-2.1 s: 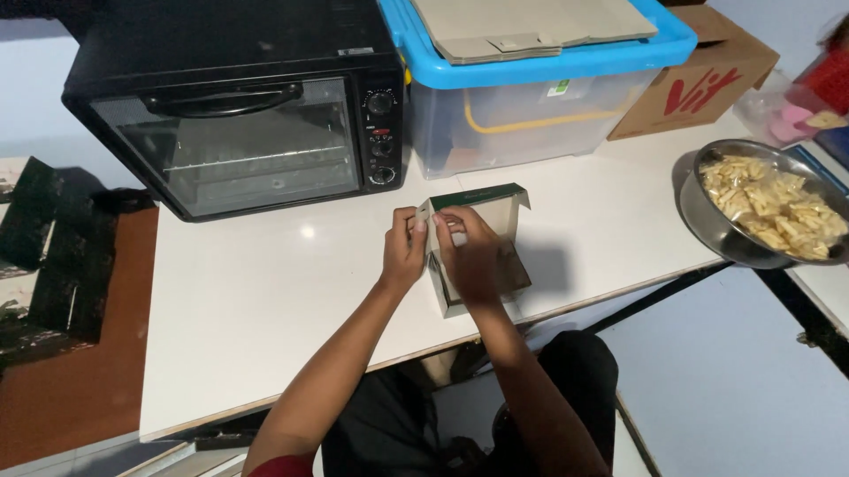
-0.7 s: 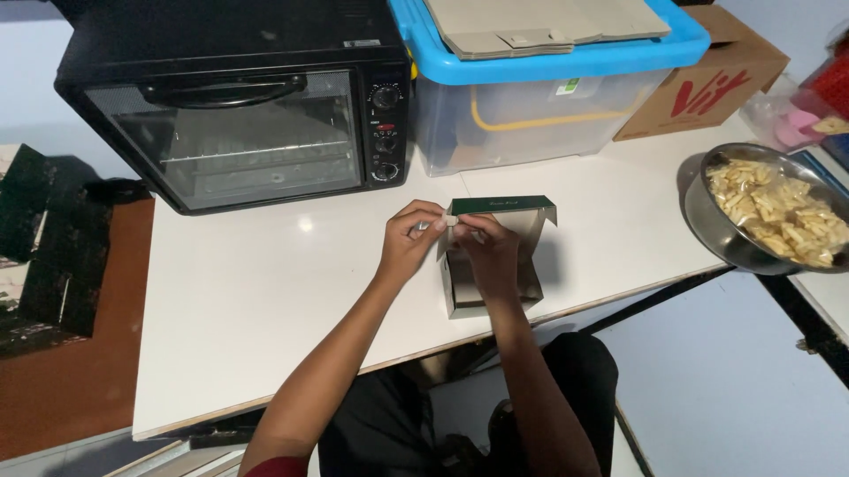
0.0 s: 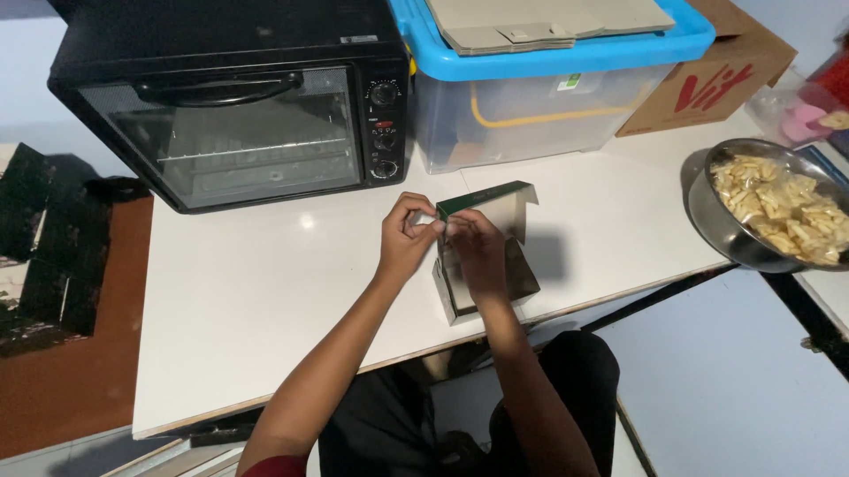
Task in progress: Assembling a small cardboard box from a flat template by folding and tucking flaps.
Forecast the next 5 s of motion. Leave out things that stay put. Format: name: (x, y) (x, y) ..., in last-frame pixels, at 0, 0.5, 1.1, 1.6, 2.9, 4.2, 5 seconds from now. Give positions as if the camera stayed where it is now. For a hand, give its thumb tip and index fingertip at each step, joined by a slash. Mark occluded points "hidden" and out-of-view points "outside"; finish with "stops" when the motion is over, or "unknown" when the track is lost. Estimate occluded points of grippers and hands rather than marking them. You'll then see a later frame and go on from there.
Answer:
small green and white printed cardboard box: (486, 252) (469, 254) (464, 271) (452, 289) (451, 300) (438, 212) (466, 216)
left hand: (442, 218)/(436, 212) (436, 213)/(438, 186) (459, 264)/(429, 244) (470, 278)/(473, 273) (485, 295)/(494, 278) (471, 222)/(474, 205) (492, 220)/(499, 211)
right hand: (449, 226)/(449, 216) (452, 248)/(451, 224) (511, 254)/(519, 227) (476, 281)/(484, 256) (484, 304)/(490, 297) (491, 218)/(499, 202) (512, 228)/(527, 217)

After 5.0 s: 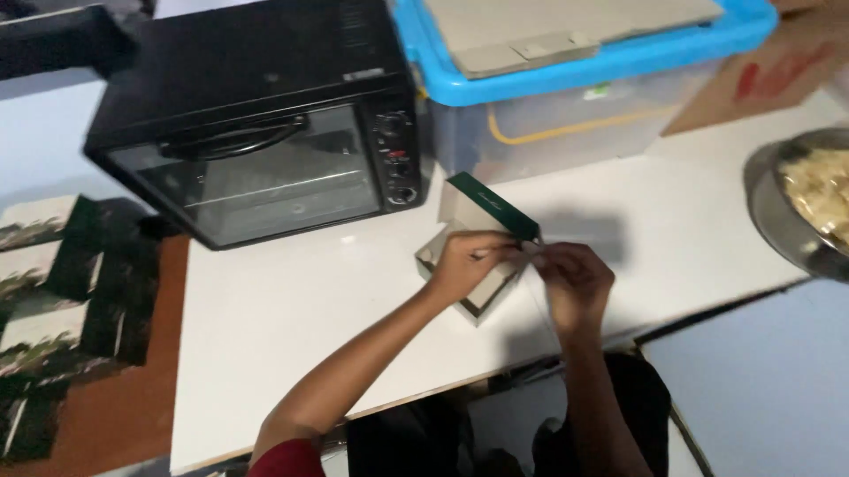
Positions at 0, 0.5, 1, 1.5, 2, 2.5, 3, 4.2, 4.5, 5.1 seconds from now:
small green and white printed cardboard box: (480, 246) (480, 244) (478, 246) (485, 249) (472, 258) (481, 245) (483, 252) (482, 245) (480, 252) (481, 269)
left hand: (509, 249)/(516, 239) (513, 255)/(514, 238) (512, 249)/(519, 243) (532, 263)/(531, 259) (435, 243)/(438, 220) (431, 240)/(433, 222) (427, 260)/(431, 229) (426, 233)/(424, 216) (440, 243)/(436, 213) (427, 247)/(448, 231)
right hand: (532, 257)/(548, 245) (527, 259)/(540, 256) (518, 262)/(529, 255) (526, 262)/(541, 223) (524, 259)/(524, 223) (522, 250)/(532, 227) (534, 257)/(531, 227) (534, 250)/(529, 243) (524, 255)/(528, 237) (535, 253)/(527, 233)

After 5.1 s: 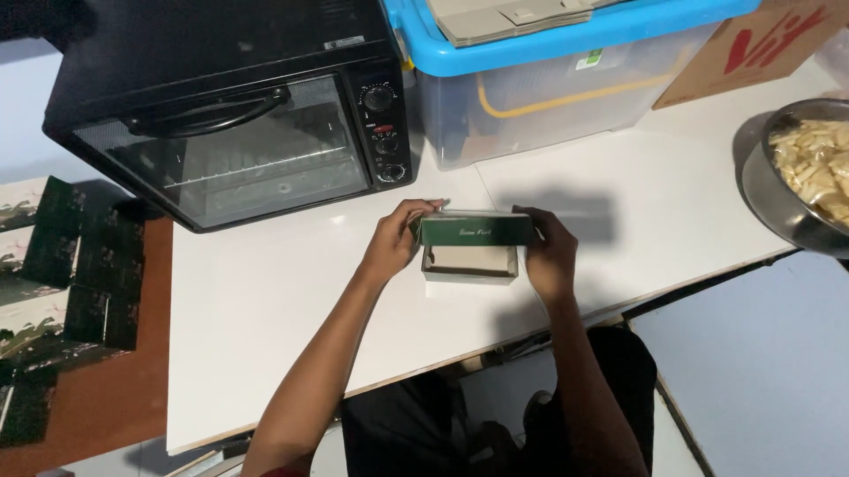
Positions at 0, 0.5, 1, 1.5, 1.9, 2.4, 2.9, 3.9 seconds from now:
small green and white printed cardboard box: (472, 244) (475, 247) (474, 235) (465, 223) (483, 228) (484, 232) (423, 279) outside
left hand: (418, 222)/(439, 206) (438, 292)/(450, 209) (430, 226)/(442, 193) (429, 224)/(436, 194) (446, 251)/(449, 215) (431, 225)/(433, 206) (393, 272)/(374, 230) (50, 342)/outside
right hand: (527, 227)/(519, 207) (502, 292)/(515, 209) (505, 243)/(517, 194) (488, 235)/(510, 183) (474, 262)/(459, 219) (451, 261)/(447, 221) (466, 305)/(494, 243) (468, 333)/(454, 307)

